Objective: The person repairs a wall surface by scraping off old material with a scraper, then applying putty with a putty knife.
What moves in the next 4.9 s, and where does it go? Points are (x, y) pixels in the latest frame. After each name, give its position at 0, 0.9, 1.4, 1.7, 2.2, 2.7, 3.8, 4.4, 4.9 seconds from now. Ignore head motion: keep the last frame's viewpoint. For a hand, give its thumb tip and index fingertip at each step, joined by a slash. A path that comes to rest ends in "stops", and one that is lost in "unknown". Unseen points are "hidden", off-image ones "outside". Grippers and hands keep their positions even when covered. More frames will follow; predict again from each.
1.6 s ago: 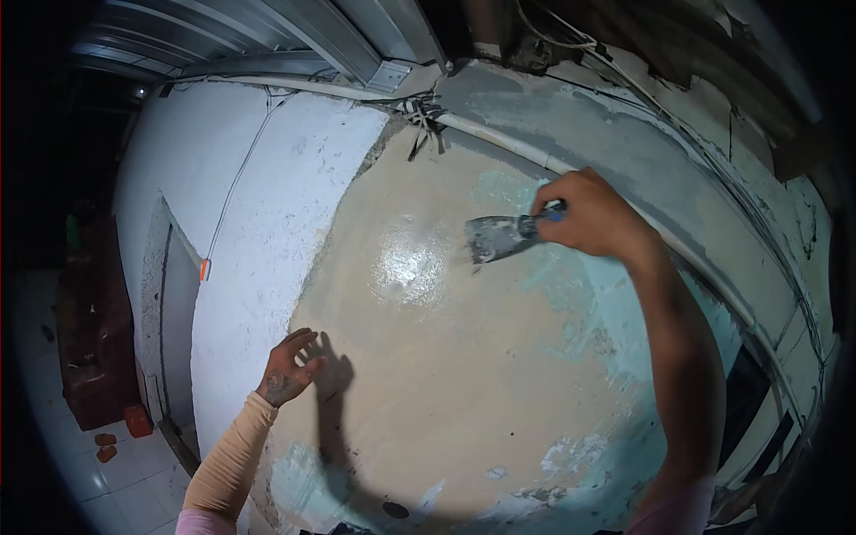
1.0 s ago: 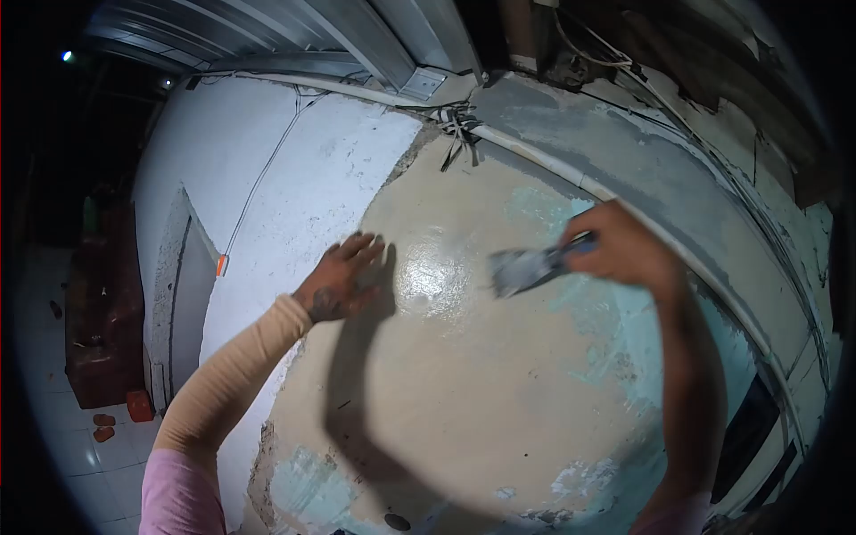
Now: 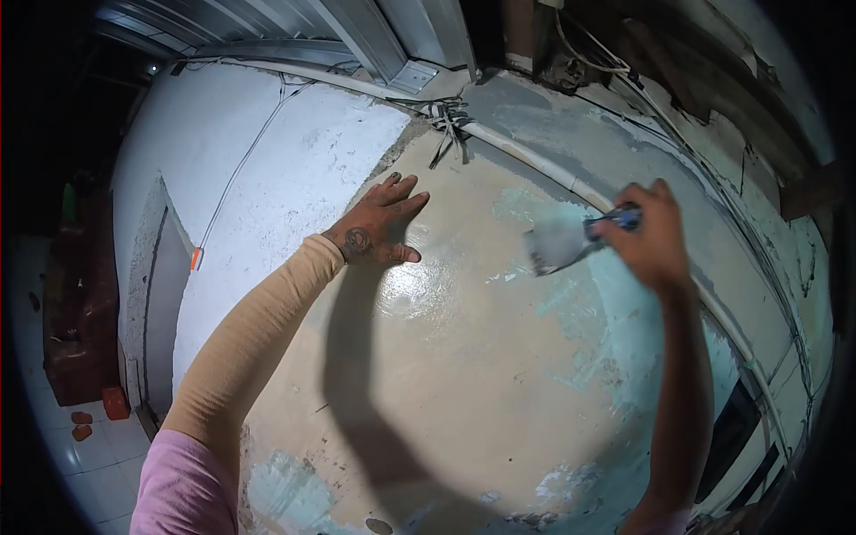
metal scraper with blue and black handle: (580, 237) (548, 265) (571, 260) (539, 281) (561, 258) (561, 263) (485, 330) (557, 291) (568, 284)
left hand: (416, 263)/(423, 194) (412, 267)/(421, 197) (411, 270)/(420, 198) (410, 267)/(420, 198) (409, 268)/(417, 197) (407, 266)/(420, 198) (409, 268)/(423, 200) (405, 267)/(422, 198) (397, 267)/(420, 199)
right hand: (603, 228)/(620, 207) (587, 254)/(602, 232) (595, 253)/(612, 233) (573, 268)/(590, 250) (570, 259)/(589, 237) (563, 267)/(583, 246) (517, 318)/(537, 292) (570, 291)/(585, 261) (584, 283)/(595, 248)

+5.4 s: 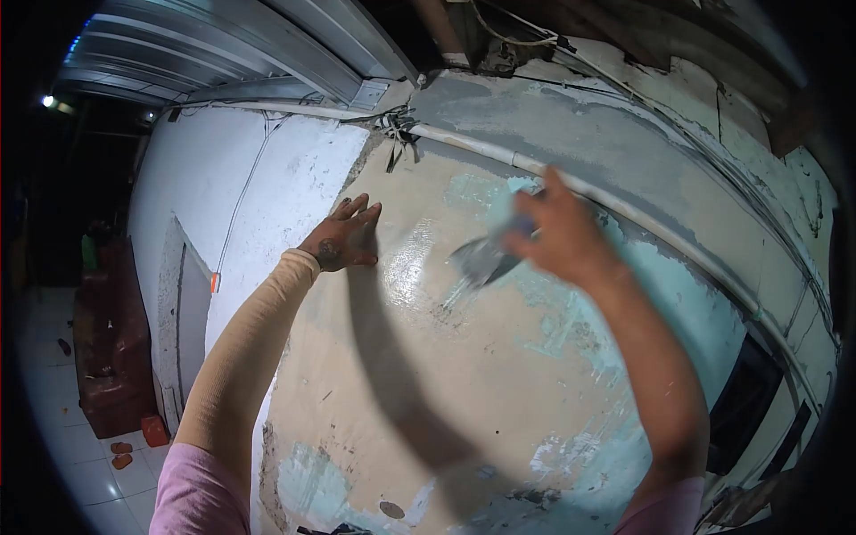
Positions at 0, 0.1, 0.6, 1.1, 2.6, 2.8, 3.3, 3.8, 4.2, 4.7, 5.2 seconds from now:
metal scraper with blue and black handle: (502, 246) (494, 251) (529, 237) (543, 233) (507, 310) (565, 235) (505, 314) (557, 243) (510, 298) (517, 285) (512, 284)
left hand: (368, 265)/(377, 205) (365, 268)/(374, 210) (401, 276)/(413, 223) (400, 277)/(414, 230) (400, 289)/(414, 236) (397, 289)/(412, 237) (399, 292)/(415, 239) (400, 293)/(414, 238) (398, 293)/(415, 241) (398, 296)/(414, 245) (416, 294)/(435, 242)
right hand: (525, 225)/(535, 195) (511, 235)/(516, 202) (532, 246)/(537, 208) (544, 231)/(550, 199) (532, 283)/(540, 249) (567, 239)/(577, 205) (524, 296)/(528, 258) (558, 247)/(569, 216) (533, 281)/(540, 243) (525, 285)/(532, 248) (534, 270)/(539, 234)

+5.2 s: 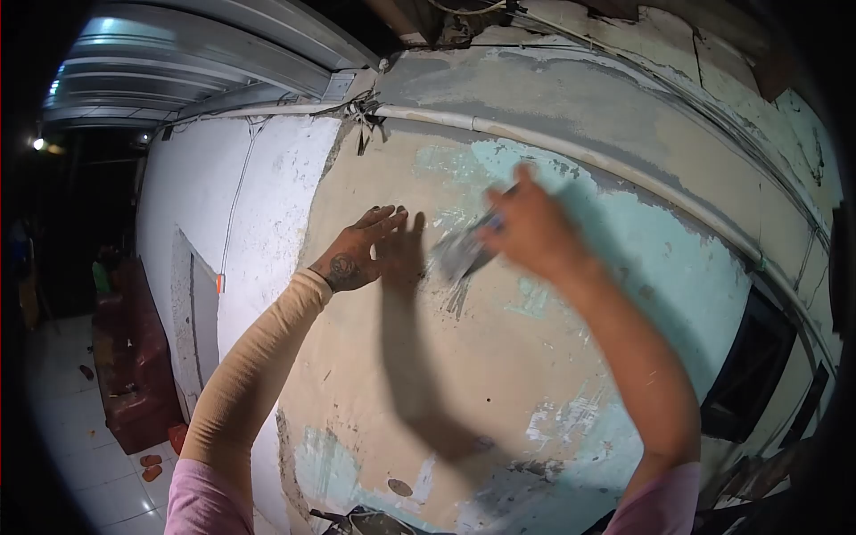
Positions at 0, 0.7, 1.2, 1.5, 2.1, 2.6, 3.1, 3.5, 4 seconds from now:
metal scraper with blue and black handle: (475, 243) (431, 276) (472, 289) (473, 251) (551, 245) (525, 225) (524, 208) (510, 223) (525, 221)
left hand: (392, 265)/(404, 213) (370, 270)/(376, 221) (375, 286)/(385, 240) (460, 263)/(468, 217) (448, 245)/(436, 225) (357, 275)/(348, 250) (355, 280)/(347, 251) stops
right hand: (495, 227)/(498, 191) (451, 253)/(455, 217) (485, 279)/(492, 246) (491, 240)/(495, 206) (576, 186)/(583, 188) (532, 158)/(546, 161) (521, 160)/(536, 160) (516, 165)/(532, 166) (530, 170)/(545, 172)

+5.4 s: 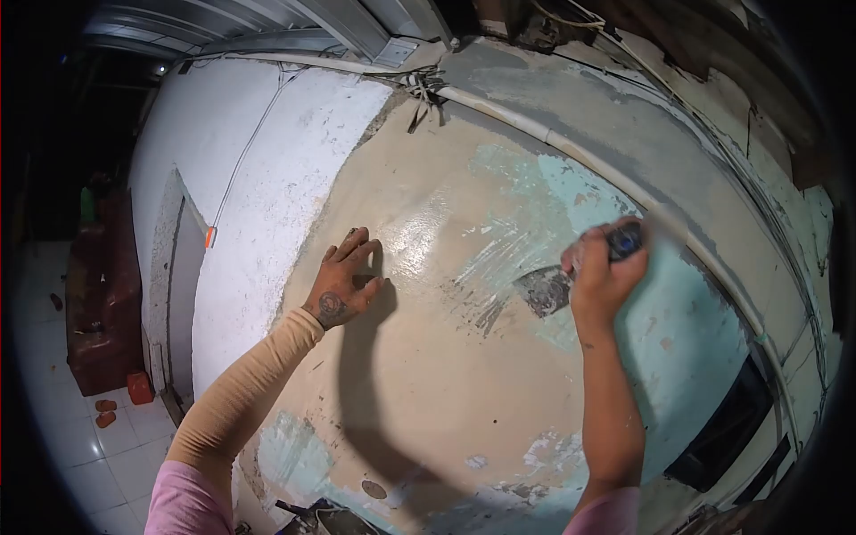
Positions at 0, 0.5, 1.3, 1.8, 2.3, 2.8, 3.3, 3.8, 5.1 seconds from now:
metal scraper with blue and black handle: (570, 276) (551, 276) (564, 286) (588, 288) (591, 279) (551, 205) (551, 164) (548, 159) (528, 182)
left hand: (377, 284)/(374, 243) (377, 287)/(373, 246) (375, 291)/(372, 248) (374, 304)/(373, 262) (372, 310)/(372, 265) (364, 315)/(372, 265) (344, 305)/(358, 252) (263, 305)/(272, 272) (222, 348)/(222, 329)
right hand: (607, 224)/(621, 226) (584, 215)/(601, 216) (581, 245)/(597, 243) (602, 249)/(619, 250) (598, 245)/(611, 248) (589, 154)/(600, 156) (562, 123)/(575, 125) (550, 122)/(562, 123) (540, 136)/(556, 135)

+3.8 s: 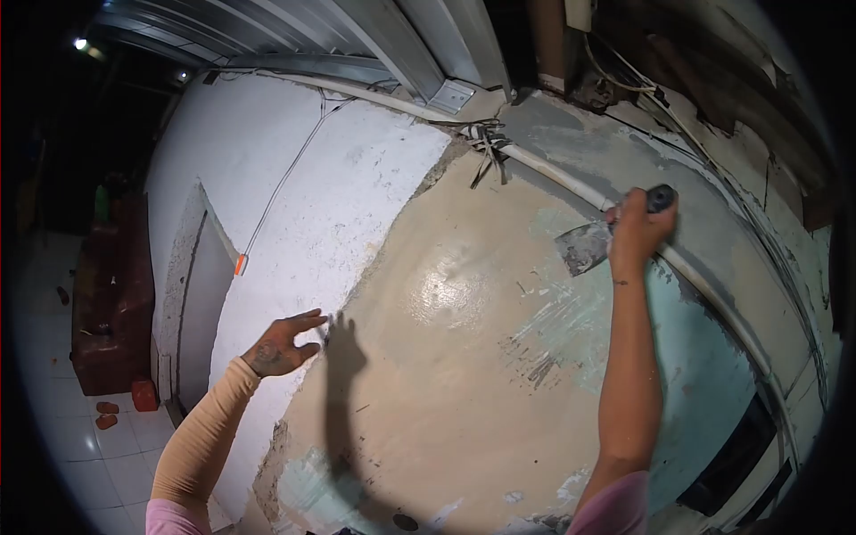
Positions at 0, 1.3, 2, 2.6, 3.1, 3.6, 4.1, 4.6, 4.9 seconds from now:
metal scraper with blue and black handle: (609, 233) (591, 254) (584, 267) (558, 282) (554, 281) (538, 290) (521, 302) (528, 319) (522, 356)
left hand: (315, 352)/(324, 318) (275, 396)/(271, 375) (285, 395)/(279, 373) (279, 391)/(276, 368) (271, 392)/(267, 368) (268, 394)/(265, 370) (358, 416)/(356, 379) (461, 379)/(457, 321) (497, 367)/(512, 324)
right hand: (614, 199)/(624, 200) (606, 213)/(619, 213) (603, 234)/(612, 241) (582, 245)/(597, 246) (581, 241)/(599, 240) (568, 243)/(585, 241) (560, 257)/(572, 257) (548, 294)/(565, 291) (551, 360)/(564, 358)

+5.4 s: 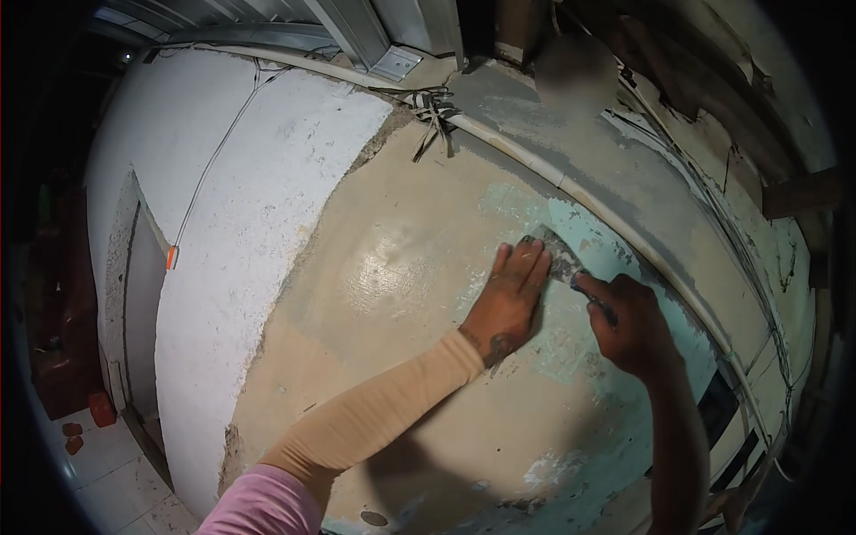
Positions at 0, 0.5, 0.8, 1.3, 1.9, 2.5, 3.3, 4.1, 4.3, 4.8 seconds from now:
metal scraper with blue and black handle: (572, 276) (546, 253) (557, 258) (556, 260) (537, 233) (504, 225) (506, 201) (485, 207) (442, 289) (366, 337)
left hand: (533, 304)/(547, 256) (416, 289)/(410, 239) (369, 296)/(370, 261) (415, 195)/(439, 156) (387, 152)/(429, 134) (392, 189)/(428, 149) (362, 153)/(417, 138) (337, 223)/(384, 195) (324, 302)/(330, 287) (347, 395)/(353, 339)
right hand: (595, 310)/(583, 283) (582, 283)/(560, 257) (593, 289)/(572, 267) (578, 290)/(556, 259) (573, 267)/(550, 241) (541, 258)/(519, 233) (539, 219)/(515, 198) (508, 252)/(495, 222) (440, 334)/(443, 287) (393, 412)/(406, 371)

